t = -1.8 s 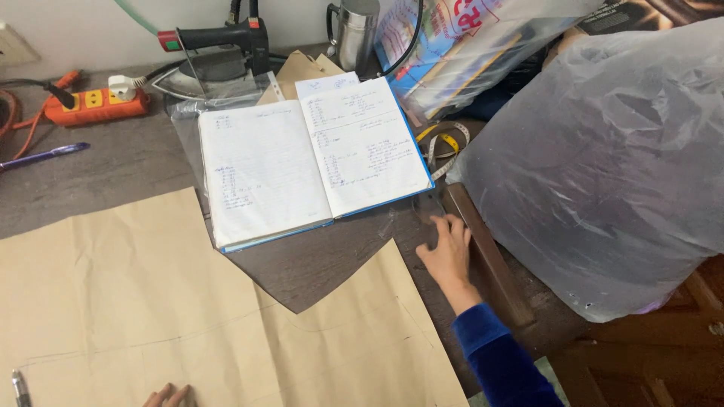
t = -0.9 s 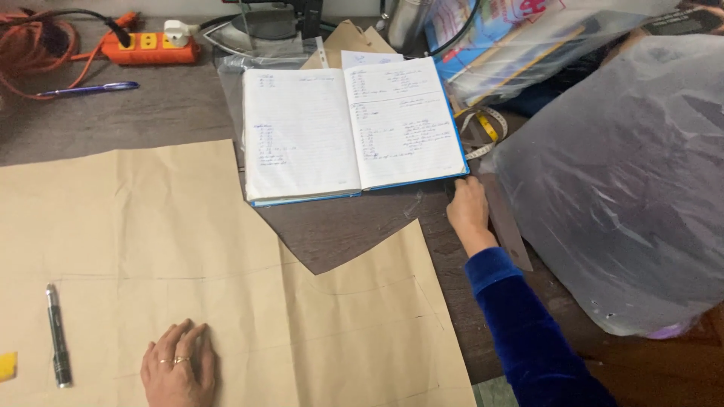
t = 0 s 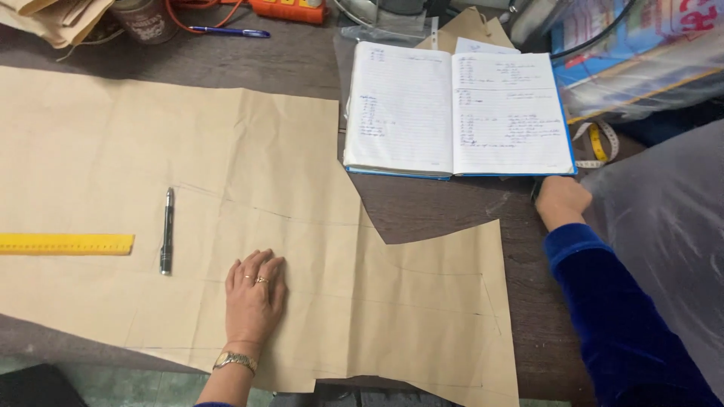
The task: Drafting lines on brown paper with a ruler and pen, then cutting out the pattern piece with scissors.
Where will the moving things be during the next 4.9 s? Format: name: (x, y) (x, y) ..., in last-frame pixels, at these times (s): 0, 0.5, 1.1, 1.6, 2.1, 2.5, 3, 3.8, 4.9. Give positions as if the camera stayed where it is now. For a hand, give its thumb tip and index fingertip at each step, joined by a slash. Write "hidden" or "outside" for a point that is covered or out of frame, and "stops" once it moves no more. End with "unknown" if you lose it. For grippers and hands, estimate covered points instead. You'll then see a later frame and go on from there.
green-handled tailor's scissors: (536, 190) (534, 185) (557, 187) (612, 256) (564, 237) (519, 220) (521, 255) (354, 261) (449, 242)
large brown paper sheet with drafted lines: (221, 226) (221, 226) (221, 226) (221, 226) (221, 226) (221, 226) (221, 226) (214, 244) (223, 252)
black pen: (167, 232) (167, 232) (167, 232) (167, 232) (175, 215) (176, 230) (171, 249) stops
left hand: (278, 277)/(280, 261) (278, 280)/(280, 263) (280, 281)/(281, 264) (281, 282)/(282, 260) (172, 239)/(159, 215) (196, 260)/(177, 233) (395, 289)/(368, 254) (326, 266)/(346, 259) (331, 308)/(328, 271)
right hand: (552, 196)/(550, 195) (539, 196)/(551, 195) (557, 196)/(583, 188) (645, 306)/(651, 281) (635, 238)/(640, 214) (501, 241)/(502, 231) (508, 270)/(514, 271) (355, 294)/(351, 282) (457, 261)/(462, 255)

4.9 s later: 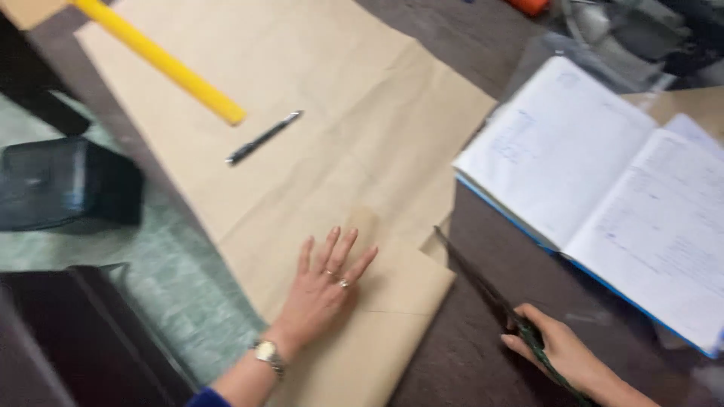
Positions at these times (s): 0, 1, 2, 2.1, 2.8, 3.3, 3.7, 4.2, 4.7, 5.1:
green-handled tailor's scissors: (507, 311) (530, 309) (515, 303) (515, 304) (517, 306) (518, 307) (518, 305) (519, 306) (505, 294) (502, 290)
large brown paper sheet with drafted lines: (300, 170) (318, 182) (315, 212) stops
left hand: (354, 284)/(375, 251) (398, 284)/(421, 253) (400, 284)/(417, 251) (400, 283)/(417, 251) (399, 284)/(418, 251) (399, 284)/(417, 251) (399, 284)/(417, 251) (398, 284)/(415, 251) (399, 288)/(410, 236) (399, 286)/(407, 233)
right hand: (503, 335)/(511, 334) (539, 320)/(513, 335) (515, 316)/(507, 326) (514, 317)/(507, 325) (511, 317)/(512, 329) (512, 318)/(524, 332) (510, 316)/(523, 333) (512, 319)/(528, 335) (497, 304)/(503, 319) (496, 300)/(506, 317)

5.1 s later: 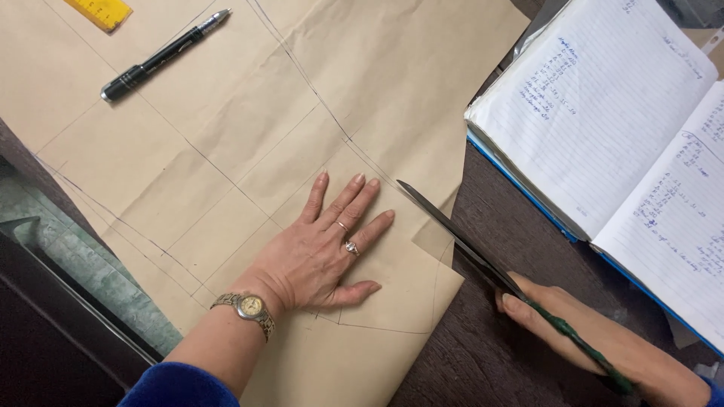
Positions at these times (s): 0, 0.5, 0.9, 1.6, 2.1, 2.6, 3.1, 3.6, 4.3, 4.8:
green-handled tailor's scissors: (511, 286) (508, 283) (509, 283) (510, 281) (488, 264) (486, 262) (472, 250) (468, 247) (469, 246) (458, 236)
large brown paper sheet with drafted lines: (264, 170) (263, 170) (264, 169) (262, 165) (260, 157) (259, 156) (250, 139) (232, 109) (231, 106) (227, 100)
left hand: (379, 288)/(392, 213) (378, 289)/(391, 212) (378, 288)/(390, 213) (377, 287)/(388, 210) (377, 289)/(387, 211) (377, 289)/(384, 212) (376, 289)/(383, 219) (321, 202)/(327, 155) (320, 206)/(325, 145) (322, 206)/(325, 143)
right hand: (504, 302)/(511, 319) (496, 300)/(493, 310) (496, 297)/(505, 313) (503, 296)/(505, 313) (476, 277)/(471, 293) (473, 273)/(476, 296) (460, 261)/(443, 270) (455, 257)/(451, 279) (456, 255)/(472, 280) (444, 245)/(430, 264)

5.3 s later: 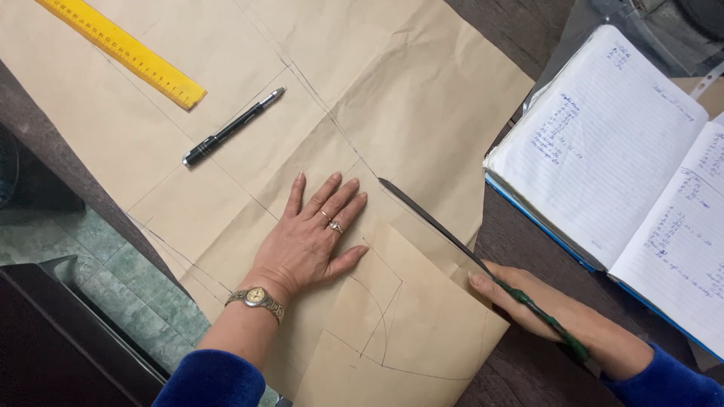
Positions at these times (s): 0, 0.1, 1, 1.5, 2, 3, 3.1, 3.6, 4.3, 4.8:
green-handled tailor's scissors: (486, 270) (486, 271) (487, 271) (487, 273) (483, 274) (477, 275) (476, 275) (469, 273) (466, 271) (474, 273)
large brown paper sheet with drafted lines: (288, 161) (288, 162) (288, 163) (290, 164) (288, 161) (287, 162) (286, 162) (287, 162) (278, 164) (273, 167)
left hand: (365, 249)/(366, 194) (365, 250)/(365, 194) (366, 251)/(364, 194) (366, 251)/(364, 194) (367, 252)/(364, 194) (366, 252)/(363, 194) (365, 251)/(363, 194) (365, 251)/(363, 194) (485, 400)/(438, 297) (383, 378)/(400, 327)
right hand: (473, 279)/(460, 297) (474, 280)/(462, 299) (475, 280)/(460, 300) (472, 280)/(456, 298) (469, 282)/(450, 302) (463, 281)/(454, 310) (463, 279)/(442, 306) (455, 276)/(457, 308) (452, 274)/(450, 312) (473, 264)/(461, 311)

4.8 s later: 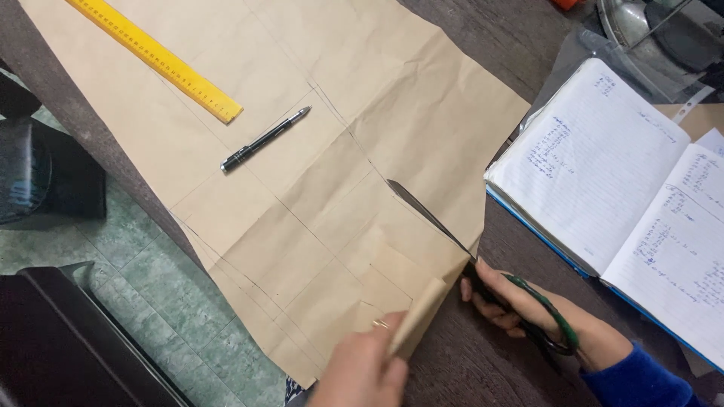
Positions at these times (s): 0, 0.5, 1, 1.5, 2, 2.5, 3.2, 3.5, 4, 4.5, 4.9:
green-handled tailor's scissors: (478, 266) (467, 266) (463, 264) (451, 253) (452, 253) (451, 255) (451, 256) (447, 246) (430, 232) (430, 233) (428, 227)
large brown paper sheet with drafted lines: (302, 170) (290, 149) (279, 122) (282, 120) (283, 102) (284, 103) (283, 104) (279, 101) stops
left hand: (396, 360)/(411, 317) (259, 248)/(273, 242) (236, 221)/(244, 188) (238, 223)/(250, 186) (323, 182)/(344, 152) (322, 183)/(339, 155) (322, 184)/(338, 154) (322, 186)/(335, 151) stops
right hand: (478, 257)/(467, 302) (462, 269)/(455, 298) (458, 273)/(444, 299) (446, 261)/(436, 283) (451, 257)/(435, 282) (446, 263)/(448, 286) (439, 262)/(427, 277) (444, 257)/(435, 270) (421, 235)/(425, 262) (420, 235)/(425, 264) (420, 227)/(420, 258)

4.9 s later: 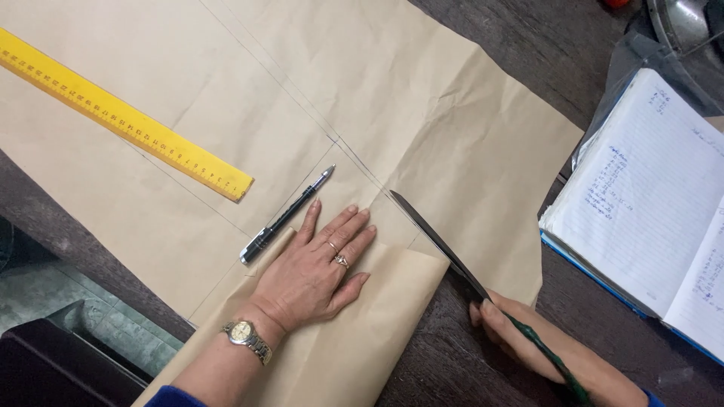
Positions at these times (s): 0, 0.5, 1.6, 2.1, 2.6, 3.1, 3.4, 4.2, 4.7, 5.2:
green-handled tailor's scissors: (488, 298) (467, 274) (449, 253) (427, 229) (423, 229) (415, 218) (419, 224) (408, 215) (405, 209) (390, 192)
large brown paper sheet with drafted lines: (297, 173) (295, 171) (283, 150) (281, 154) (254, 109) (266, 98) (265, 104) (262, 100) (263, 100) (258, 94)
left hand: (366, 276)/(374, 228) (366, 276)/(373, 227) (364, 277)/(368, 228) (365, 277)/(367, 231) (309, 207)/(326, 174) (276, 182)/(301, 141) (276, 181)/(302, 142) (276, 183)/(298, 136) (275, 184)/(296, 135) (273, 181)/(289, 127)
right hand: (483, 305)/(480, 331) (459, 284)/(446, 293) (432, 257)/(412, 269) (413, 228)/(407, 255) (412, 231)/(417, 265) (403, 226)/(379, 225) (406, 228)/(390, 252) (396, 220)/(387, 234) (392, 214)/(390, 236) (373, 194)/(373, 218)

